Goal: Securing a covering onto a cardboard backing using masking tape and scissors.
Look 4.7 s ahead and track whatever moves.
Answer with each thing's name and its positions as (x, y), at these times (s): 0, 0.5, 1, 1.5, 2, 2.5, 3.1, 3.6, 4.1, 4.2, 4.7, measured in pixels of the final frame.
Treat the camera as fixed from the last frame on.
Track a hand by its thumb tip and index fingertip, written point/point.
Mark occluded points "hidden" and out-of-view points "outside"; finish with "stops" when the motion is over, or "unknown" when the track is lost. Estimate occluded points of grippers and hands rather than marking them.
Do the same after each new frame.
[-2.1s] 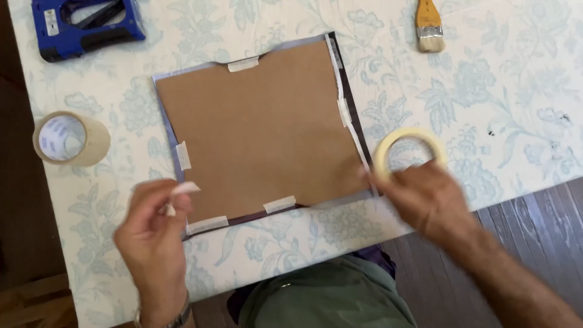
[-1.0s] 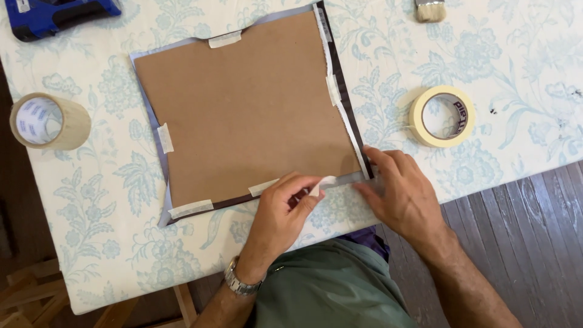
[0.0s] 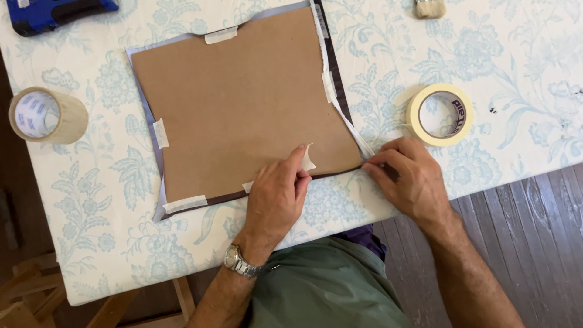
short strip of masking tape: (307, 159) (349, 170) (350, 168) (384, 167) (342, 196) (349, 190) (345, 189) (344, 190) (342, 191) (341, 191) (341, 186)
left hand: (305, 173)/(305, 146) (354, 183)/(349, 162) (349, 170)/(353, 163) (318, 180)/(321, 165) (320, 179)/(322, 174) (323, 188)/(322, 190) (323, 180)/(317, 188) (351, 167)/(348, 173) (375, 142)/(366, 151) (376, 143)/(363, 150) (364, 149)/(366, 157)
right hand: (370, 165)/(373, 161) (365, 158)/(374, 157) (361, 163)/(361, 160) (404, 163)/(400, 159) (357, 206)/(338, 199) (361, 218)/(357, 191) (356, 223)/(350, 190) (357, 220)/(353, 193) (357, 217)/(352, 189) (357, 219)/(351, 190) (352, 217)/(352, 187)

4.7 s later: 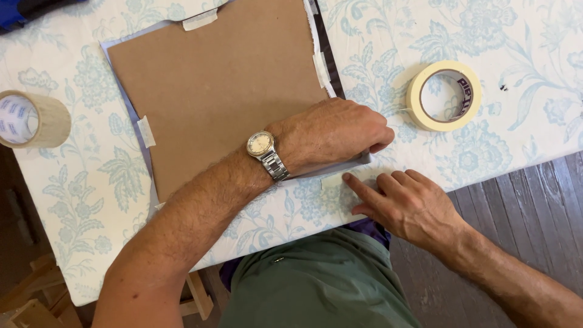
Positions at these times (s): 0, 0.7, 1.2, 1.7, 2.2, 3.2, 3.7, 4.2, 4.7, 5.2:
short strip of masking tape: (341, 179) (341, 175) (343, 176) (344, 176) (347, 174) (347, 174) (348, 171) (345, 158) (345, 156) (346, 152)
left hand: (363, 140)/(365, 149) (369, 136)/(366, 148) (344, 152)/(337, 149) (331, 178)/(326, 178) (322, 180)/(327, 178) (338, 183)/(337, 175) (339, 178)/(332, 179) (335, 162)/(328, 159) (342, 164)/(334, 155) (345, 158)/(331, 153)
right hand: (353, 212)/(352, 180) (353, 207)/(351, 173) (357, 204)/(355, 173) (358, 203)/(351, 173) (367, 198)/(360, 172) (369, 162)/(370, 150) (378, 155)/(371, 152) (359, 157)/(360, 151) (355, 156)/(358, 150) (357, 152)/(362, 148)

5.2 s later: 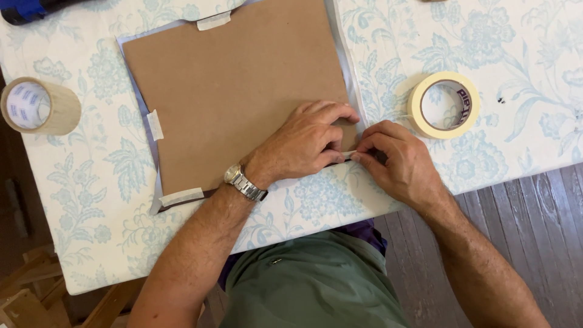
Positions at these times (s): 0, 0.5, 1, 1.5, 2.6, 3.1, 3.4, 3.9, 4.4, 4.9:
left hand: (344, 161)/(331, 155) (344, 161)/(330, 156) (346, 162)/(332, 156) (352, 162)/(339, 150) (356, 156)/(341, 152) (355, 152)/(340, 151) (355, 155)/(339, 151) (355, 151)/(341, 137) (347, 157)/(334, 137) (347, 159)/(331, 130)
right hand: (356, 155)/(361, 152) (364, 162)/(371, 151) (378, 148)/(382, 144) (383, 148)/(387, 142) stops

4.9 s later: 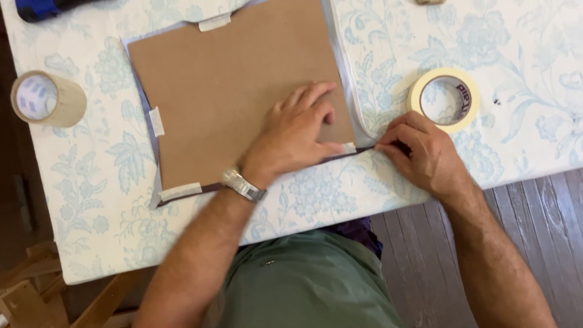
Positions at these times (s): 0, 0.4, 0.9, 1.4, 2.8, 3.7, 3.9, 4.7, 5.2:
pale yellow masking tape roll: (444, 100) (444, 100) (444, 100) (444, 100) (428, 98) (398, 103) (307, 111) (275, 139) (425, 89)
short strip of masking tape: hidden hidden hidden hidden hidden hidden hidden (232, 170) (130, 91)
left hand: (342, 157)/(327, 128) (356, 147)/(332, 122) (327, 159)/(325, 125) (176, 163)/(163, 143) (180, 41)/(190, 30) (247, 86)/(250, 66) (277, 137)/(269, 85) (233, 161)/(207, 164) (120, 102)/(79, 75)
right hand: (379, 146)/(383, 142) (376, 146)/(381, 139) (378, 146)/(382, 141) (426, 148)/(444, 104) (407, 127)/(420, 115) (386, 134)/(404, 118) (309, 153)/(323, 135) (246, 173)/(248, 174) (393, 119)/(399, 70)

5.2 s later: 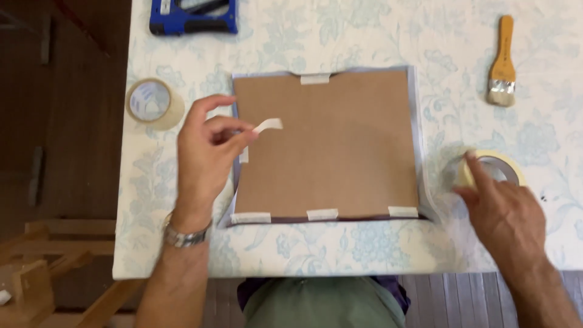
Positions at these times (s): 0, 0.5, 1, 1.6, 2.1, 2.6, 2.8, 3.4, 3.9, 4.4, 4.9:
pale yellow masking tape roll: (493, 176) (480, 178) stops
short strip of masking tape: (268, 125) (311, 130) (311, 115) (312, 119) (314, 114) (313, 85) stops
left hand: (257, 132)/(233, 104) (300, 138)/(284, 103) (298, 113)/(280, 79) (300, 117)/(300, 116) (305, 112)/(304, 107) (305, 80)/(296, 60) (301, 79)/(290, 63) (288, 84)/(274, 75) (290, 106)/(278, 90) stops
right hand: (458, 193)/(471, 154) (317, 145)/(322, 123) (320, 119)/(325, 124) (322, 121)/(327, 121) (325, 116)/(329, 115) (323, 80)/(332, 92) (322, 80)/(331, 87) (317, 82)/(348, 83) (321, 86)/(361, 70) (327, 71)/(362, 46) (364, 58)/(365, 58)

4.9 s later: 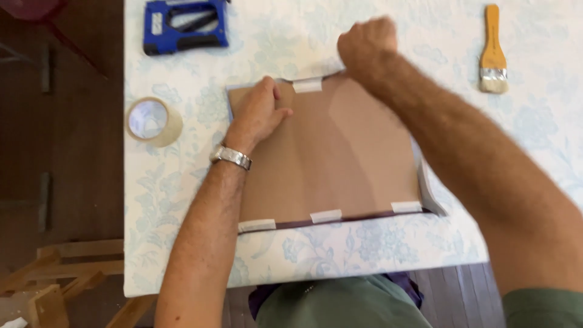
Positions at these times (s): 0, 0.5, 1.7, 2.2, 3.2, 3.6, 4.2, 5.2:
left hand: (291, 111)/(276, 99) (272, 117)/(265, 105) (375, 135)/(385, 129) (418, 124)/(412, 120) (405, 127)/(404, 131) (408, 120)/(400, 127) (398, 120)/(414, 111) (409, 124)/(401, 101)
right hand: (358, 57)/(359, 57) (511, 182)/(519, 173) (410, 162)/(433, 149) (413, 161)/(417, 152) (414, 149)/(413, 148) (409, 154)/(407, 152) (411, 152)/(411, 150) (413, 152)/(412, 151)

